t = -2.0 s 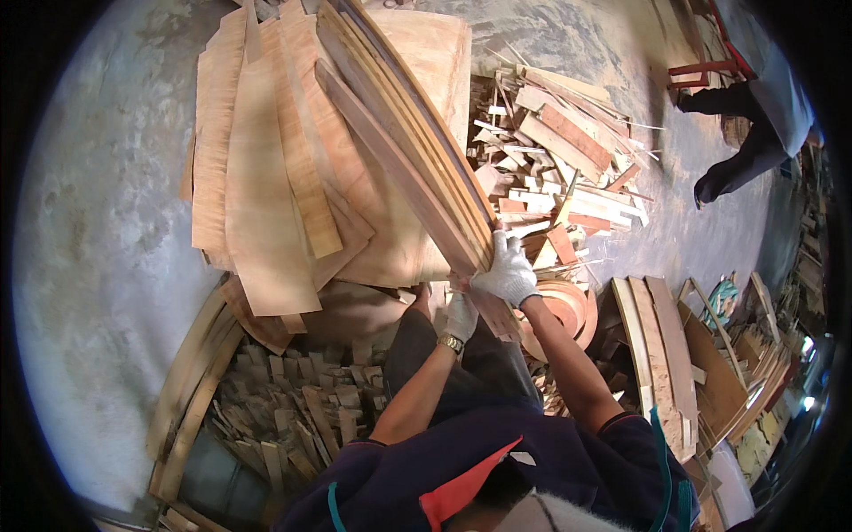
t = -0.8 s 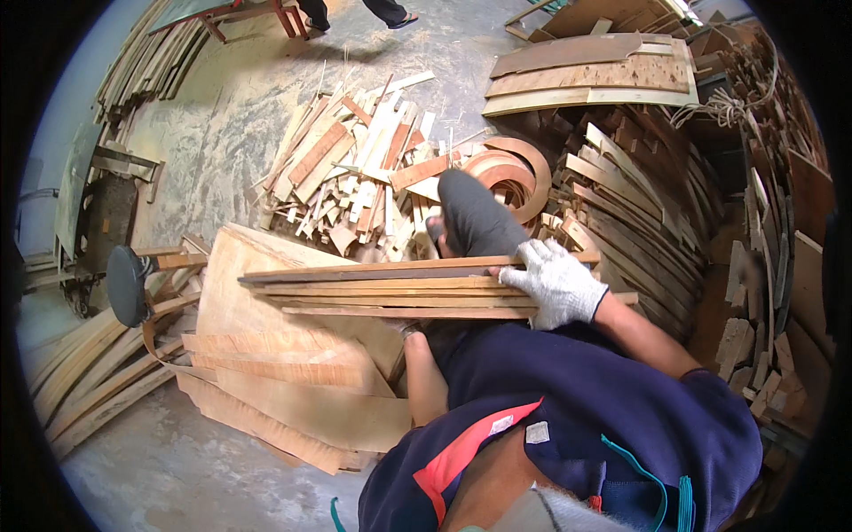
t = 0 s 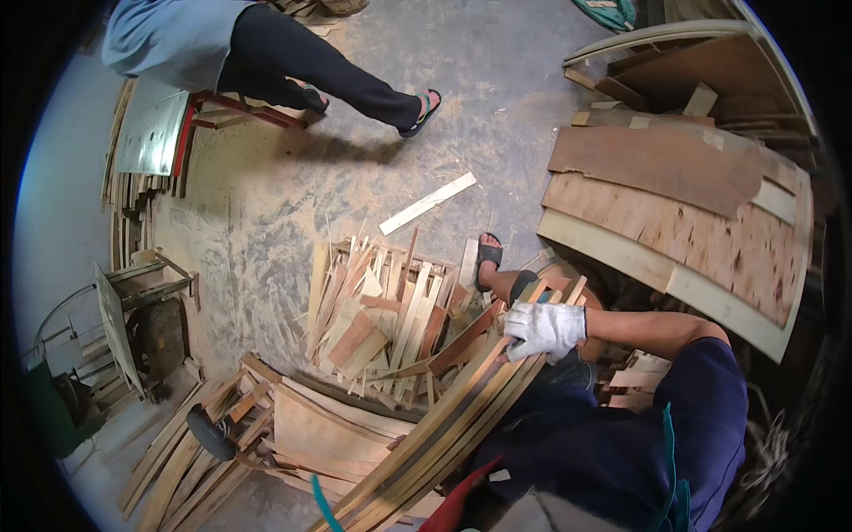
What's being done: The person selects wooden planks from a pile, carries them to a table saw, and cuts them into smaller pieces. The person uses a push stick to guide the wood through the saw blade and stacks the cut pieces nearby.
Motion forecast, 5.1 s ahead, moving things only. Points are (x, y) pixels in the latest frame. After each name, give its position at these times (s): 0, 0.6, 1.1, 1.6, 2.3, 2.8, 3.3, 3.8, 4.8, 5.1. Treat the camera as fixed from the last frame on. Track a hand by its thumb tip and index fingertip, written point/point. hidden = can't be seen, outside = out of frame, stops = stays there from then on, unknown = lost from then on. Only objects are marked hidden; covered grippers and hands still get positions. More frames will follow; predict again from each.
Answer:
bundle of long wooden planks: (446, 423) (379, 347) outside outside outside outside outside outside stops
reddish-brown wooden plank: (429, 494) (403, 393) (292, 18) outside outside outside outside outside stops
left hand: (390, 374)/(403, 354) (359, 314)/(370, 282) (393, 66)/(423, 48) outside outside outside outside outside (361, 58)/(372, 64) (373, 78)/(383, 80)
right hand: (552, 362)/(503, 358) (619, 276)/(598, 226) (575, 186)/(601, 120) (601, 73)/(607, 24) outside outside outside outside outside outside

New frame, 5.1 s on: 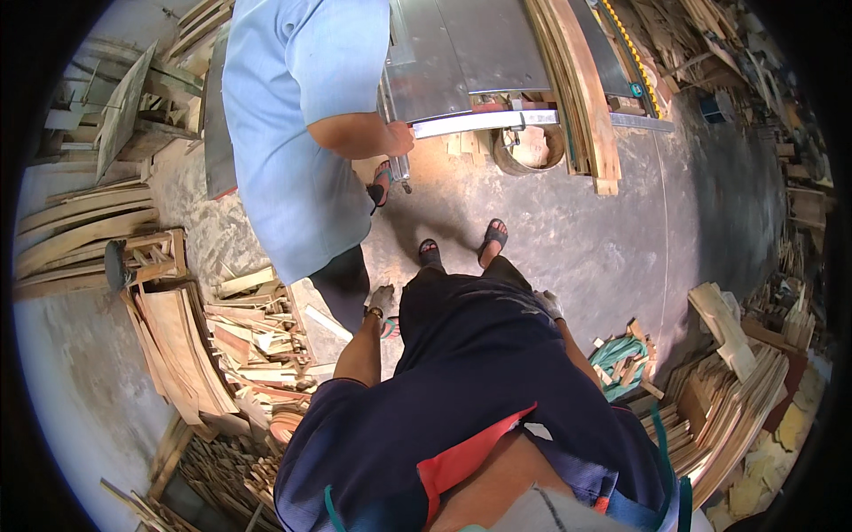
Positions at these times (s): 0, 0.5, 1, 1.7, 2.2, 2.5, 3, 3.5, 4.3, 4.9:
left hand: (388, 283)/(392, 288) (404, 255)/(405, 261) (405, 273)/(402, 275) (408, 269)/(407, 275) (411, 267)/(411, 275) (409, 269)/(409, 276) (410, 270)/(408, 277) (407, 269)/(407, 275) (404, 279)/(405, 286) (404, 289)/(403, 295)

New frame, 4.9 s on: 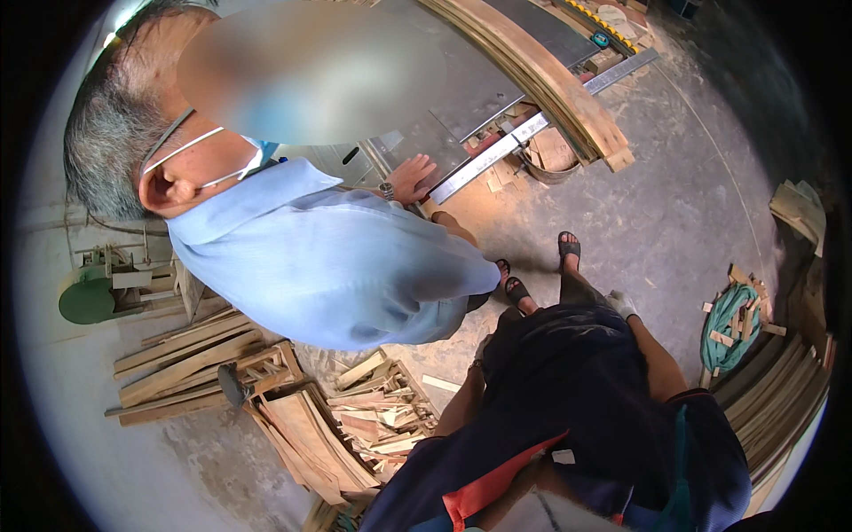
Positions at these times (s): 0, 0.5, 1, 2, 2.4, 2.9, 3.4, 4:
long metal saw fence: (377, 160) (377, 160) (377, 160) (377, 160) (377, 160) (357, 129) (350, 124) (350, 122)
left hand: (495, 336)/(498, 341) (495, 332)/(498, 337) (488, 328)/(492, 331) (430, 311)/(439, 310) (371, 187)/(369, 191) (402, 153)/(377, 152) (400, 157)/(383, 160) (397, 159)/(377, 160)
right hand: (604, 296)/(607, 298) (600, 294)/(604, 294) (600, 288)/(606, 286) (562, 247)/(568, 248) (549, 239)/(556, 242) (551, 195)/(556, 192) (550, 201)/(552, 199) (563, 200)/(569, 192)

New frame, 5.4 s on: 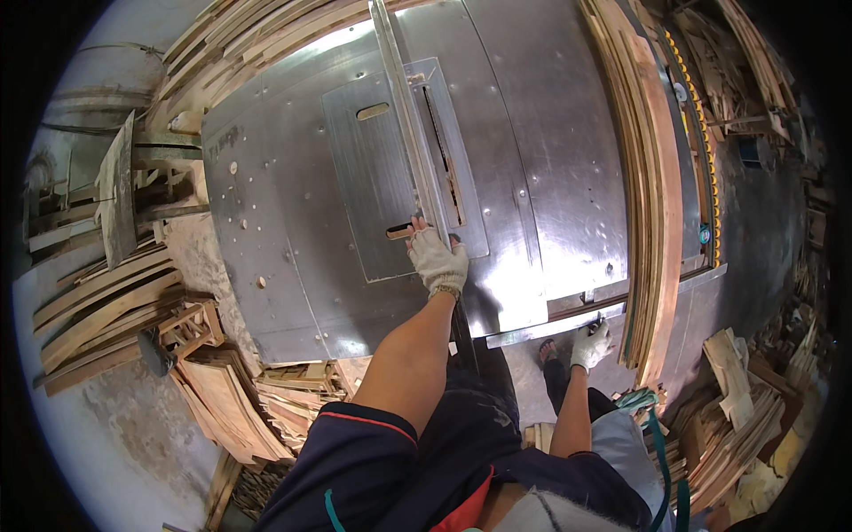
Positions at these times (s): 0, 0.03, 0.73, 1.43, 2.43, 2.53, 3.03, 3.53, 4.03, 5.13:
long metal saw fence: (422, 176) (421, 176) (424, 172) (429, 195) (440, 220) (441, 220) (435, 226) stops
left hand: (453, 240)/(424, 224) (453, 240)/(425, 225) (454, 236)/(430, 223) (449, 227)/(416, 209) (451, 222)/(422, 206) (451, 222)/(422, 205) (431, 244)/(406, 215) (390, 283)/(375, 251) (388, 286)/(372, 254) (387, 279)/(376, 248)
right hand: (586, 330)/(601, 321) (588, 330)/(602, 321) (595, 322)/(610, 314) (605, 314)/(589, 319) (608, 313)/(591, 319) (608, 313)/(591, 320) (599, 324)/(581, 314) (500, 296)/(487, 293) (489, 301)/(478, 297) (495, 293)/(489, 289)

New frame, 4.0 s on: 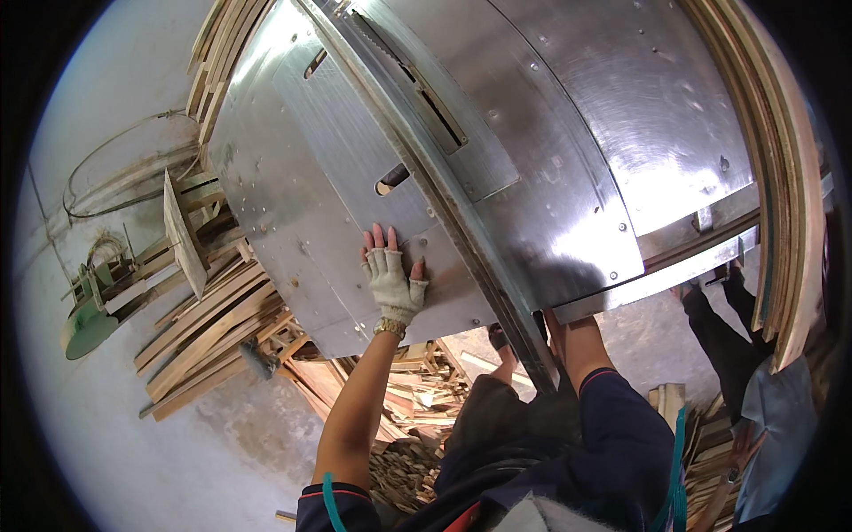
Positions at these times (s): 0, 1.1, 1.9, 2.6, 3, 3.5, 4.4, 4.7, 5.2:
reddish-brown wooden plank: (797, 160) (797, 160) hidden (595, 326) (591, 315) (564, 281) (564, 294) (562, 284) (556, 258)
left hand: (421, 262)/(388, 227) (420, 252)/(391, 219) (435, 237)/(405, 207) (613, 352)/(639, 323) (586, 352)/(613, 311) (559, 313)/(588, 265) (553, 289)/(572, 242) (553, 299)/(574, 240) (549, 282)/(571, 228)
right hand: (579, 254)/(567, 250) (584, 242)/(577, 237) (774, 313)/(809, 295) (603, 447)/(632, 440) (633, 430)/(630, 435) (608, 415)/(616, 416) (601, 412)/(613, 411) (602, 415)/(611, 408) (605, 399)/(613, 402)

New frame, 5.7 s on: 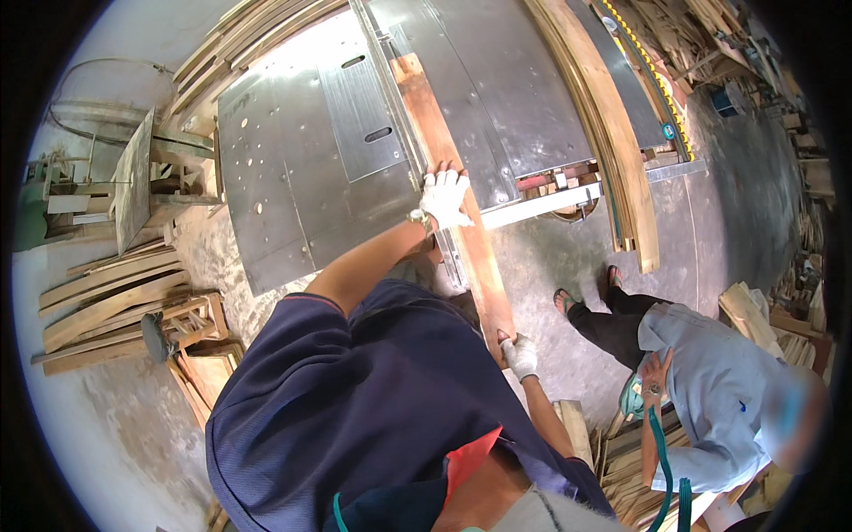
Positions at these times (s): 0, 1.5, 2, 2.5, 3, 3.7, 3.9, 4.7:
reddish-brown wooden plank: (459, 199) (437, 155) (427, 133) (425, 122) (420, 105) outside (528, 131) (484, 241)
left hand: (469, 225)/(463, 174) (468, 226)/(438, 174) (461, 209)/(431, 157) (455, 190)/(425, 141) (435, 151)/(418, 118) outside outside/(415, 38) (496, 274)/(505, 238)
right hand: (499, 334)/(508, 345) (473, 258)/(485, 279) (466, 238)/(478, 257) (468, 227)/(475, 247) (459, 201)/(470, 226) (591, 247)/(594, 244) (615, 322)/(603, 308) (542, 379)/(533, 378)

